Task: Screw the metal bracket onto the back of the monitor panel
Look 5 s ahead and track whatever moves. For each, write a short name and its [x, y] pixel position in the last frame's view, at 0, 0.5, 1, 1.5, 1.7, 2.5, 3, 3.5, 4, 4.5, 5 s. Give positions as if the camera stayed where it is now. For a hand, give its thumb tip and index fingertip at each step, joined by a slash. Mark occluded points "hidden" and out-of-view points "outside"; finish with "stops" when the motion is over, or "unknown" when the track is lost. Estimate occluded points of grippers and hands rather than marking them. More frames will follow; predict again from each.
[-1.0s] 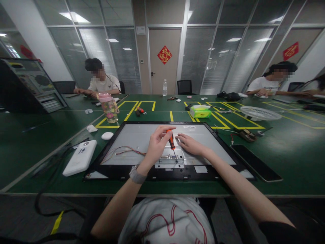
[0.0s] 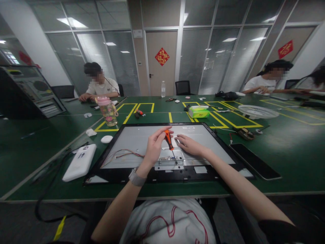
left hand: [166, 132]/[171, 128] [166, 132]/[171, 127] [166, 132]/[171, 127] [167, 132]/[172, 128] [170, 134]/[172, 129] [168, 133]/[173, 128] [170, 135]/[174, 130] stops

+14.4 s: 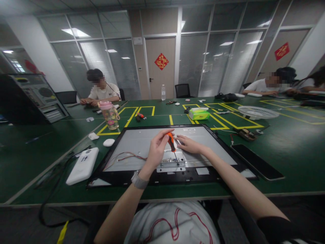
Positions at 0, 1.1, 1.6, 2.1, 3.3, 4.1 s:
right hand: [177, 146]/[173, 139] [182, 141]/[181, 144] [181, 134]/[188, 144] [188, 123]/[197, 138] [190, 129]/[202, 149] [202, 144]/[225, 183]

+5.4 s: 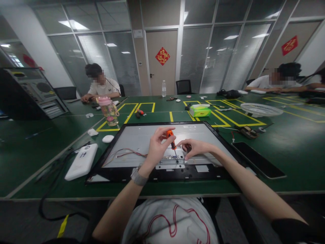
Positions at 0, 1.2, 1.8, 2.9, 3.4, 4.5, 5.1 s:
left hand: [174, 135]/[175, 129] [166, 131]/[172, 126] [171, 133]/[172, 129] [171, 135]/[172, 129] [168, 133]/[173, 127] [166, 131]/[173, 131] [170, 133]/[173, 130]

